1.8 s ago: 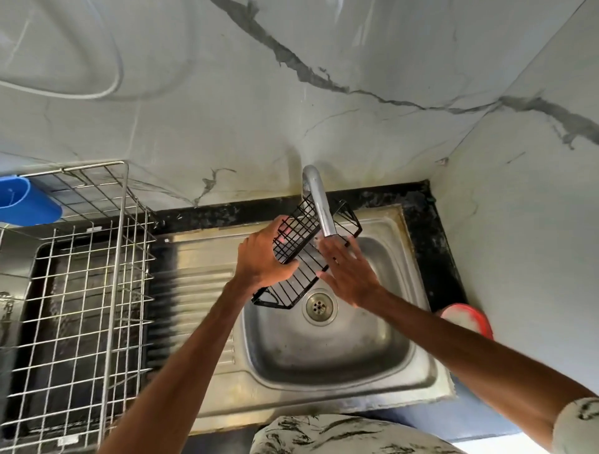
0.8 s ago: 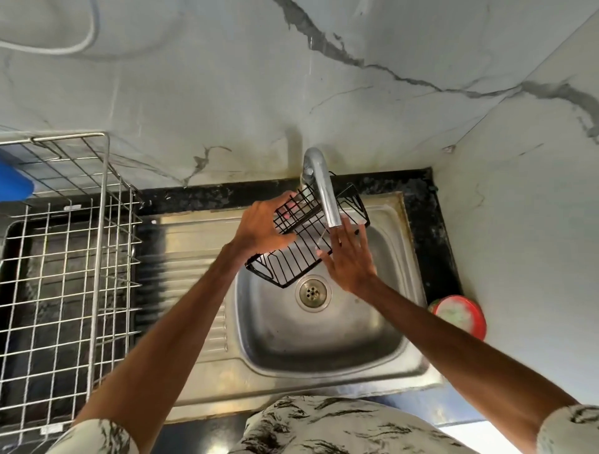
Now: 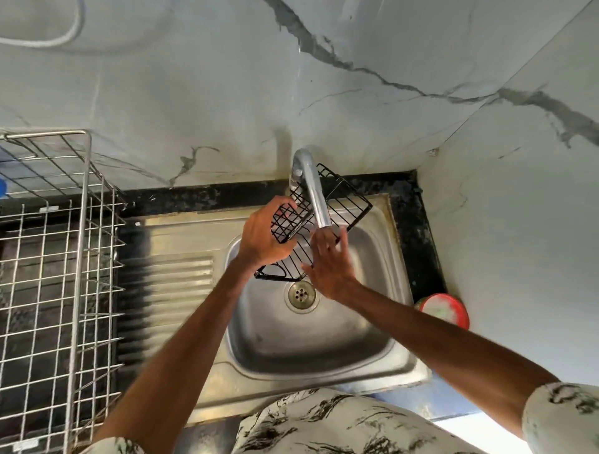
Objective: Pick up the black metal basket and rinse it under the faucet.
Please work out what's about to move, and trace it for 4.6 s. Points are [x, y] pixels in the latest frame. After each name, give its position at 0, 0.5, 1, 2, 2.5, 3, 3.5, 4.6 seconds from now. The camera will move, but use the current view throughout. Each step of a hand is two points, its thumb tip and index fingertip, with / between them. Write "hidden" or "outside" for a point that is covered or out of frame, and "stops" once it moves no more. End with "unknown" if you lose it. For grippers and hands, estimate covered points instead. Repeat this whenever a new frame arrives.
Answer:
black wire basket: [312, 223] [312, 215] [309, 235] [313, 278] [314, 266] [323, 258] [321, 250] [318, 251]
left hand: [299, 237]/[295, 205] [297, 229]/[292, 200] [291, 238]/[281, 212] [293, 279]/[279, 267] [295, 272]/[281, 251] [300, 271]/[293, 238] [297, 265]/[289, 230] [291, 267]/[294, 229]
right hand: [301, 260]/[314, 229] [330, 268]/[311, 231] [303, 310]/[294, 283] [301, 261]/[311, 243] [298, 249]/[306, 224] [294, 262]/[308, 229] [290, 263]/[292, 235] [323, 248]/[286, 281]

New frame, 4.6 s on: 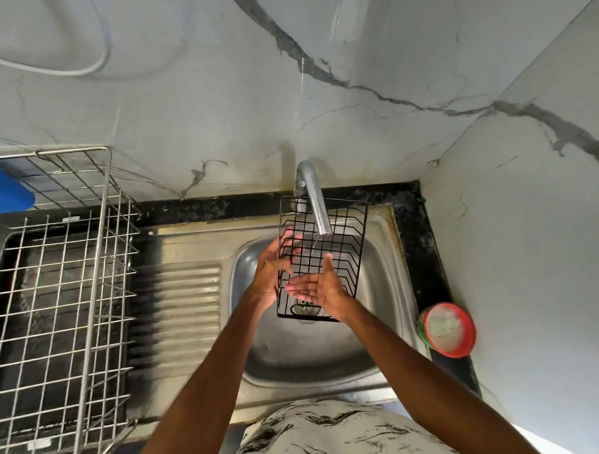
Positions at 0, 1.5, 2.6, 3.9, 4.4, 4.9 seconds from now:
black wire basket: [321, 258] [314, 279] [315, 293] [277, 292] [282, 296] [283, 319]
left hand: [294, 274]/[298, 237] [299, 287]/[286, 252] [300, 297]/[287, 273] [283, 284]/[245, 265] [283, 292]/[248, 270] [289, 322]/[257, 287]
right hand: [326, 256]/[290, 289] [313, 243]/[313, 243] [326, 264]/[315, 251] [312, 199]/[295, 209] [333, 189]/[305, 209] [316, 286]/[319, 254]

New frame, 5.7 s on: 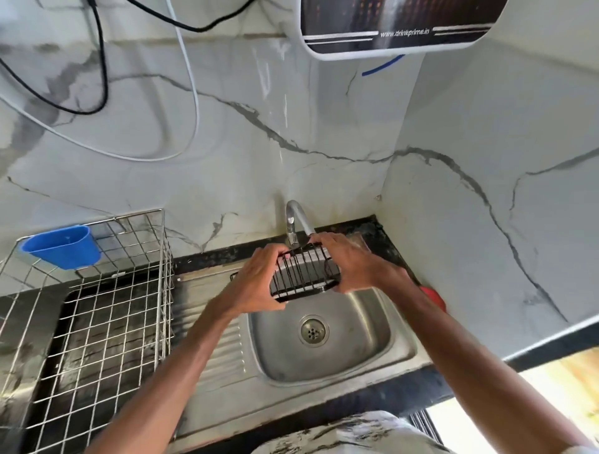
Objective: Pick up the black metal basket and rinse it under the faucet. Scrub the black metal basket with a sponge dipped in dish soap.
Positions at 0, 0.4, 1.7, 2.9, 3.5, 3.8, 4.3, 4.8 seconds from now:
black wire basket: [304, 273] [304, 285] [332, 291] [343, 290] [345, 288] [344, 286] [351, 288] [352, 282]
left hand: [286, 306]/[284, 252] [280, 318]/[289, 262] [330, 254]/[341, 265] [343, 278]/[310, 278] [350, 280]/[323, 283] [342, 282]/[322, 286] [344, 280]/[330, 288] [348, 275]/[332, 285]
right hand: [337, 287]/[312, 238] [334, 296]/[319, 249] [345, 281]/[345, 255] [356, 275]/[367, 254] [357, 273]/[365, 252] [361, 270]/[361, 256] [411, 310]/[422, 294] [414, 309]/[418, 299]

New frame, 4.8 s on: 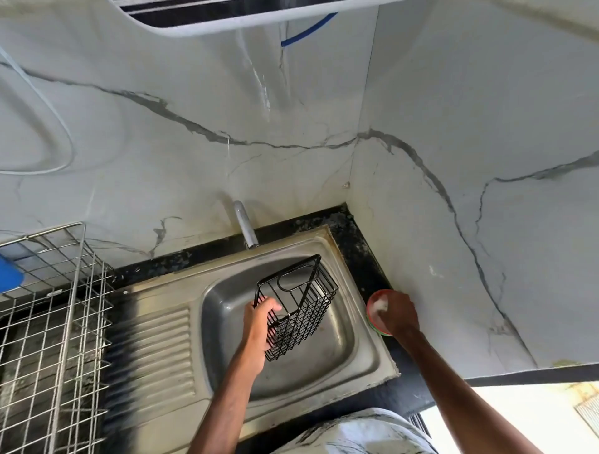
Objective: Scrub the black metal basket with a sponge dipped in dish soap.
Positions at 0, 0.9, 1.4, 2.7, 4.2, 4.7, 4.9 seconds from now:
black wire basket: [295, 306] [303, 312] [307, 313] [307, 316] [295, 324] [297, 316] [292, 312]
small pale green sponge: [380, 305] [381, 305] [387, 308] [394, 302] [305, 274] [279, 291] [289, 316]
left hand: [283, 304]/[276, 305] [294, 309]/[282, 306] [298, 310]/[285, 305] [298, 315]/[283, 310] [293, 318]/[280, 314] [287, 305]/[269, 307] [273, 301]/[249, 305]
right hand: [378, 317]/[385, 304] [380, 310]/[383, 299] [381, 304]/[387, 305] [390, 298]/[386, 289] [325, 277]/[300, 268] [306, 298]/[274, 289] [318, 323]/[284, 311]

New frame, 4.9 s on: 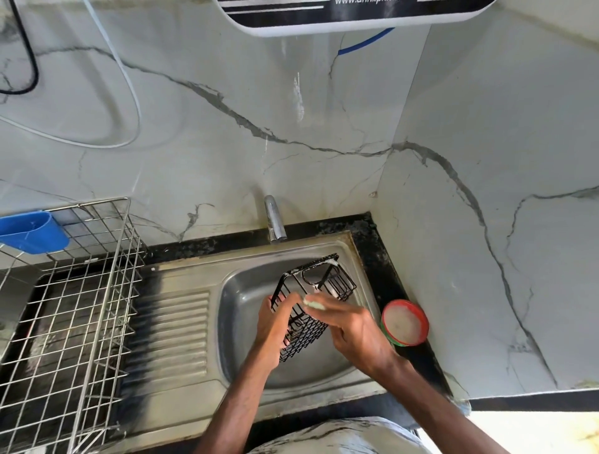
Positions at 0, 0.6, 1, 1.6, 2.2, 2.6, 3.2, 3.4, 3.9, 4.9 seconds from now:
black wire basket: [312, 305] [300, 302] [307, 304] [309, 306] [309, 308] [305, 298] [304, 298] [308, 301] [303, 311] [293, 306]
small pale green sponge: [314, 303] [305, 295] [329, 271] [339, 272] [337, 262] [336, 268] [313, 284] [341, 264] [317, 260] [312, 275]
left hand: [296, 291]/[270, 294] [292, 289]/[278, 297] [303, 295]/[291, 299] [306, 300]/[292, 303] [295, 298]/[290, 303] [275, 294]/[286, 303] [284, 293]/[287, 301] [288, 295]/[291, 301] [290, 297]/[289, 304] [283, 300]/[282, 305]
right hand: [338, 317]/[308, 300] [327, 309]/[296, 290] [342, 285]/[318, 270] [356, 279]/[332, 263] [351, 263]/[333, 250] [357, 276]/[336, 256] [338, 293]/[309, 278] [362, 273]/[339, 257] [330, 267]/[308, 258] [328, 279]/[307, 273]

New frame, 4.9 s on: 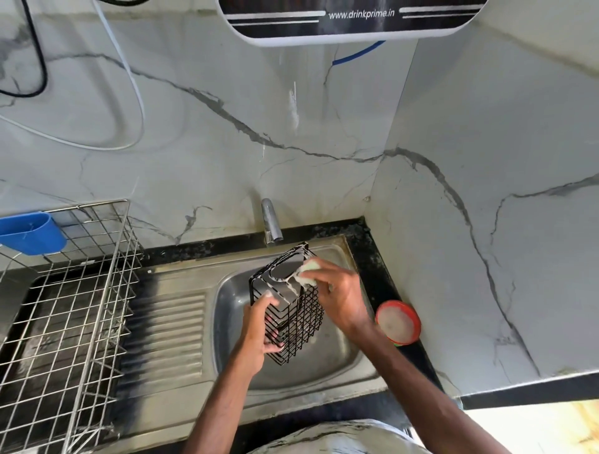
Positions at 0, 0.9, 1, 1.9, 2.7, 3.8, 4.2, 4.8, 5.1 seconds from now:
black wire basket: [288, 303] [271, 299] [266, 299] [254, 306] [263, 314] [291, 298] [276, 297] [280, 294] [280, 282]
small pale green sponge: [307, 272] [308, 260] [304, 258] [266, 277] [283, 270] [268, 271] [290, 260] [290, 263] [272, 279]
left hand: [279, 297]/[278, 303] [243, 302]/[255, 314] [238, 305]/[249, 317] [209, 297]/[213, 311] [246, 314]/[246, 320] [260, 308]/[253, 309] [247, 306]/[244, 309] [255, 302]/[247, 303] [250, 295]/[248, 296]
right hand: [323, 277]/[302, 271] [313, 259]/[303, 249] [307, 257]/[297, 248] [269, 278]/[264, 271] [287, 267]/[282, 257] [280, 277]/[258, 269] [302, 265]/[284, 256] [303, 267]/[284, 261] [288, 280]/[265, 275]

